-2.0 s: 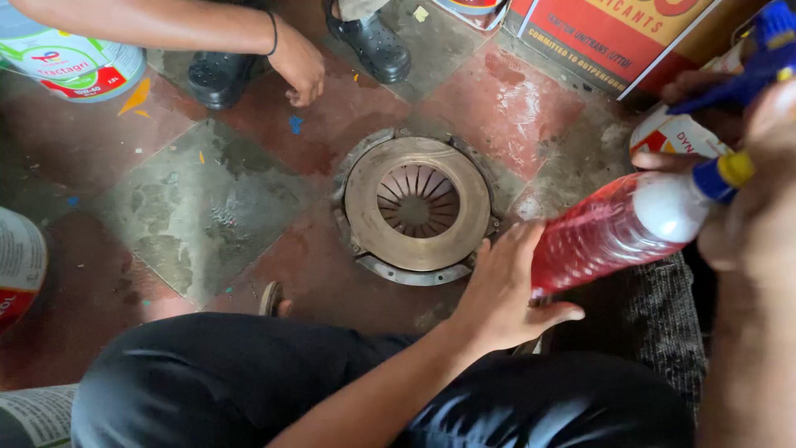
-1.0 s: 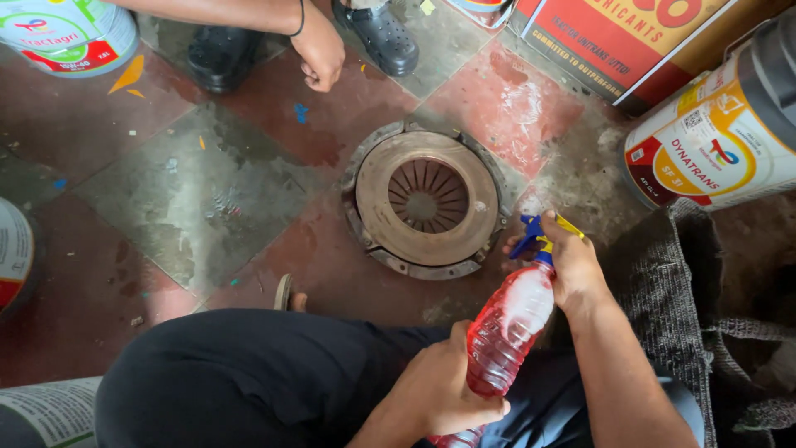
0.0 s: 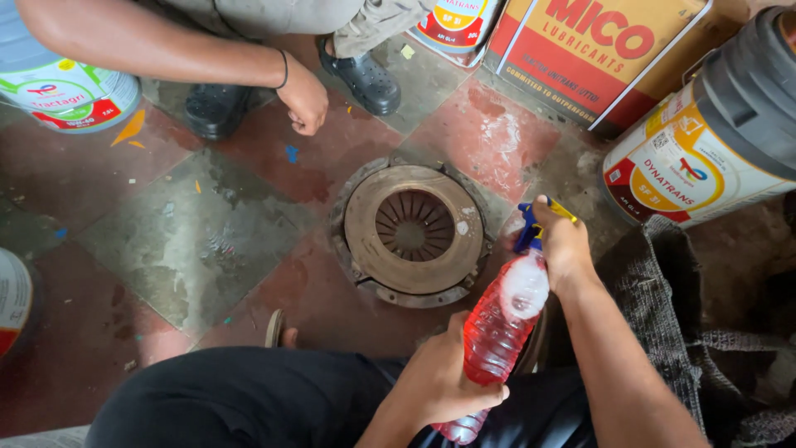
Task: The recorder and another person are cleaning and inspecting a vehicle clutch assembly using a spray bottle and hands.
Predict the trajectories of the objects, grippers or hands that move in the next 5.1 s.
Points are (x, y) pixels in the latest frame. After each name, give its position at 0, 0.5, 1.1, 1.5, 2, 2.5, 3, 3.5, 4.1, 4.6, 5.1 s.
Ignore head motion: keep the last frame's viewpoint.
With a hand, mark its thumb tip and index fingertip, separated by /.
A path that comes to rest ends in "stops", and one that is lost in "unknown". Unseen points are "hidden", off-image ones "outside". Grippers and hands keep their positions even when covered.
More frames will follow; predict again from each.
spray bottle with red liquid: (509, 311) (502, 297) (498, 294) (495, 289) (486, 288) (480, 282) (477, 282) (476, 282) (470, 283) (469, 279) (515, 242)
left hand: (503, 394)/(481, 325) (499, 369)/(475, 306) (497, 366)/(473, 298) (493, 361)/(471, 290) (492, 356)/(467, 293) (494, 351)/(459, 293) (493, 349)/(461, 295) (494, 347)/(460, 299) (493, 348)/(457, 299) (498, 346)/(459, 298) (522, 372)/(502, 326)
right hand: (539, 197)/(524, 214) (527, 188)/(515, 208) (522, 187)/(511, 202) (516, 181)/(505, 192) (497, 176)/(490, 196) (478, 170)/(468, 185) (470, 170)/(470, 199) (466, 173)/(464, 192) (452, 174)/(450, 192) (440, 170)/(438, 186) (460, 169)/(457, 186)

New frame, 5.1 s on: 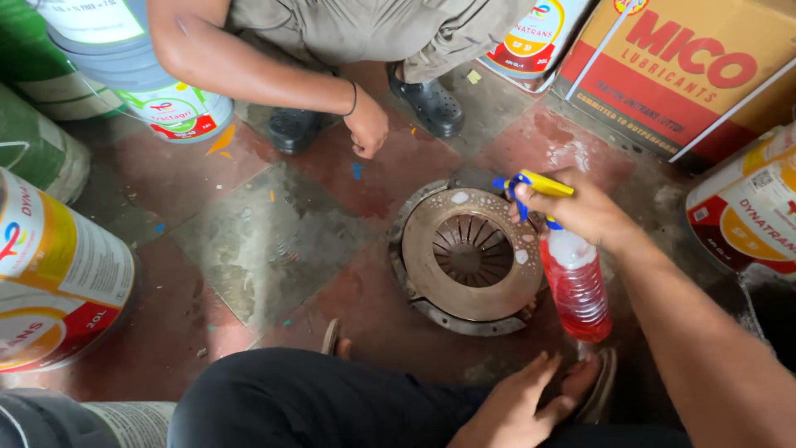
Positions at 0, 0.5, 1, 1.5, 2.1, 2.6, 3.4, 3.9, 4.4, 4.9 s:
spray bottle with red liquid: (572, 268) (566, 276) (561, 278) (552, 281) (553, 281) (555, 276) (543, 278) stops
round metal clutch pressure plate: (469, 255) (469, 255) (469, 255) (466, 246) (466, 244) (466, 241) (467, 244) (469, 239) stops
left hand: (571, 406)/(553, 354) (556, 368)/(546, 359) (517, 350)/(510, 347) (368, 208)/(388, 226) (364, 197)/(385, 217) (353, 193)/(370, 201) (374, 211)/(387, 228) (392, 256)/(395, 254) (393, 247)/(390, 247) (399, 239)/(395, 246)
right hand: (518, 188)/(514, 205) (497, 204)/(505, 221) (492, 211)/(500, 227) (482, 218)/(493, 229) (482, 230)/(487, 229) (488, 220)/(498, 234) (477, 214)/(497, 231) (478, 207)/(485, 221) (480, 208)/(492, 221) (477, 209)/(492, 227)

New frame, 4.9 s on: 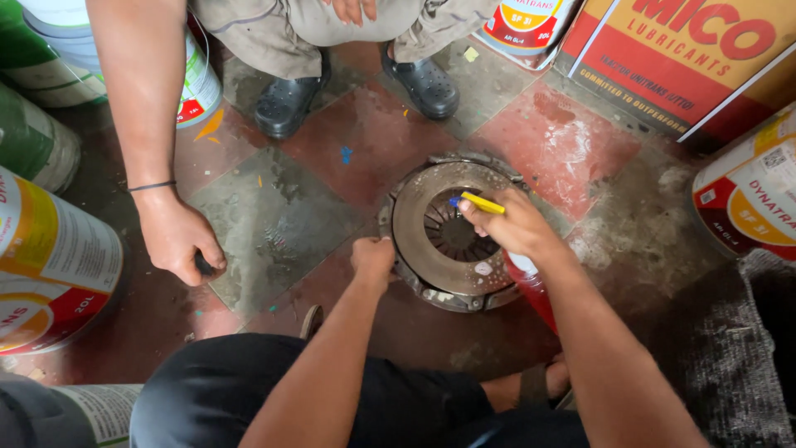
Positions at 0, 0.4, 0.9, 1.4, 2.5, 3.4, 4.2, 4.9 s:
spray bottle with red liquid: (525, 273) (524, 267) (521, 273) (524, 268) (523, 271) (521, 272) (514, 285) (571, 272)
left hand: (387, 234)/(385, 240) (389, 239)/(384, 238) (383, 227)/(380, 231) (381, 234)/(376, 231) (382, 228)/(384, 227) (382, 228)/(389, 231) (375, 221)/(396, 236) (361, 205)/(369, 218)
right hand: (459, 204)/(478, 221) (459, 200)/(478, 209) (458, 208)/(476, 224) (461, 199)/(482, 206) (458, 204)/(479, 218) (463, 196)/(479, 211) (443, 224)/(455, 236) (523, 210)/(514, 219)

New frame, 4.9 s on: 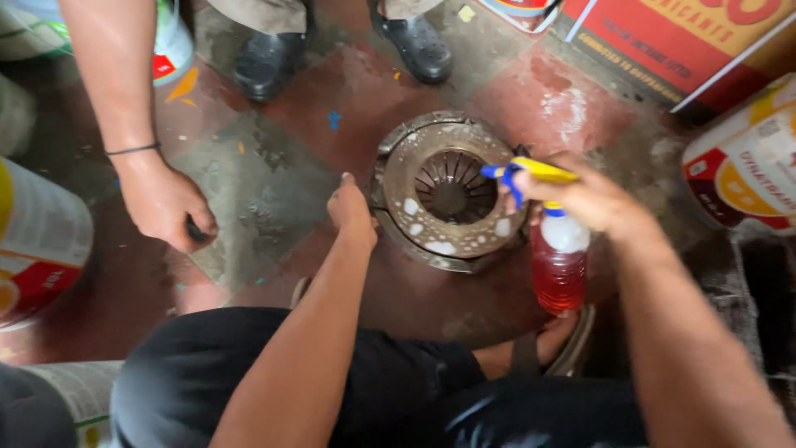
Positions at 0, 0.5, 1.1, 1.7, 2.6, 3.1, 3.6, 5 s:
spray bottle with red liquid: (561, 243) (586, 282) (563, 279) (556, 283) (576, 268) (596, 259) (564, 265) (569, 274)
round metal clutch pressure plate: (453, 190) (454, 191) (451, 187) (454, 187) (449, 183) (445, 179) (446, 178) (437, 176)
left hand: (346, 178)/(354, 192) (369, 188)/(385, 208) (356, 201)/(369, 217) (378, 223)/(403, 240) (366, 208)/(394, 223) (396, 223)/(419, 244) (398, 233)/(415, 245) (397, 227)/(401, 231)
right hand: (517, 180)/(506, 191) (513, 266)/(509, 252) (458, 286)/(473, 273) (448, 287)/(468, 267) (486, 287)/(480, 265) (491, 267)/(487, 243) (462, 283)/(469, 262) (485, 281)/(481, 259)

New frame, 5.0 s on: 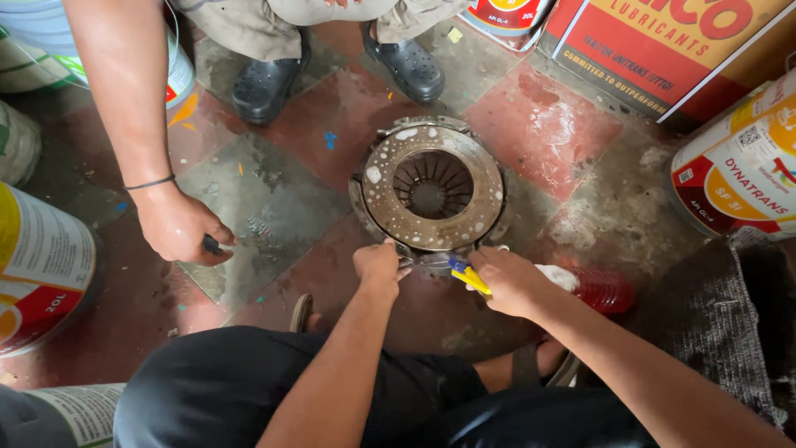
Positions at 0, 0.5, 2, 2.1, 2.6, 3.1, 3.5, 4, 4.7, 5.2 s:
spray bottle with red liquid: (562, 283) (569, 285) (566, 278) (566, 278) (567, 276) (576, 274) (588, 265) (556, 250) (517, 242) (515, 253)
round metal clutch pressure plate: (432, 189) (433, 192) (423, 179) (421, 178) (421, 182) (420, 181) (418, 181) (409, 178) (416, 179) (418, 182)
left hand: (394, 240)/(398, 244) (366, 223)/(369, 226) (431, 254)/(435, 253) (429, 249)/(433, 251) (425, 246)/(434, 258) (399, 239)/(407, 247) (390, 237)/(388, 245) (416, 243)/(412, 244) (414, 249)/(411, 250) (388, 257)/(397, 255)
right hand: (480, 291)/(475, 269) (485, 294)/(475, 274) (490, 296)/(465, 263) (488, 291)/(465, 256) (491, 278)/(482, 255) (492, 273)/(486, 253) (516, 265)/(501, 244) (530, 201)/(543, 178) (438, 221)/(444, 197) (439, 218)/(440, 205)

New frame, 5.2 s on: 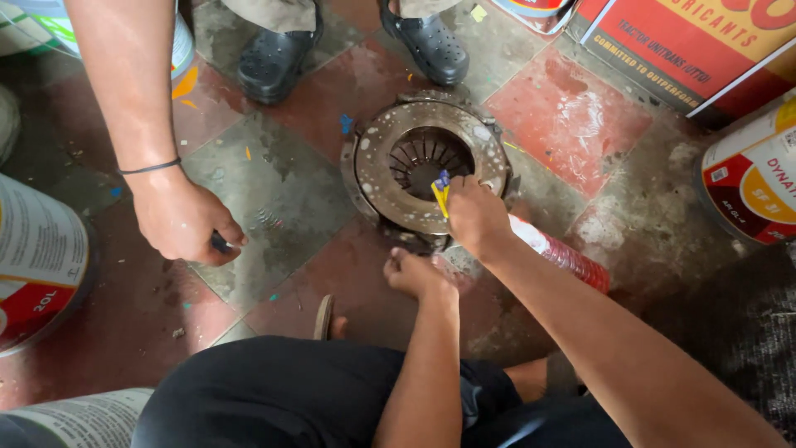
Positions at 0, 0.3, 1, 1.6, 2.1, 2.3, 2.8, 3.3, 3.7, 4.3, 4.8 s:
spray bottle with red liquid: (537, 244) (539, 244) (541, 248) (543, 251) (541, 252) (543, 251) (549, 253) (565, 252) (585, 250) (571, 263) (580, 269)
round metal clutch pressure plate: (430, 168) (429, 165) (429, 164) (428, 162) (424, 163) (424, 159) (423, 164) (423, 162) (420, 167) (437, 192) (445, 192)
left hand: (397, 247)/(405, 244) (413, 239)/(424, 243) (430, 235)/(429, 238) (420, 224)/(426, 232) (406, 229)/(410, 231) (390, 229)/(395, 230) (444, 236)/(447, 247) (421, 234)/(382, 229) (481, 216)/(458, 203) (505, 280)/(491, 221) (490, 267)/(470, 222)
right hand: (457, 206)/(458, 192) (459, 206)/(461, 194) (460, 212)/(462, 200) (461, 214)/(463, 201) (462, 214)/(463, 198) (460, 212)/(462, 198) (455, 217)/(463, 200) (474, 220)/(481, 181) (490, 211)/(504, 171) (472, 224)/(490, 208) (474, 226)/(498, 195)

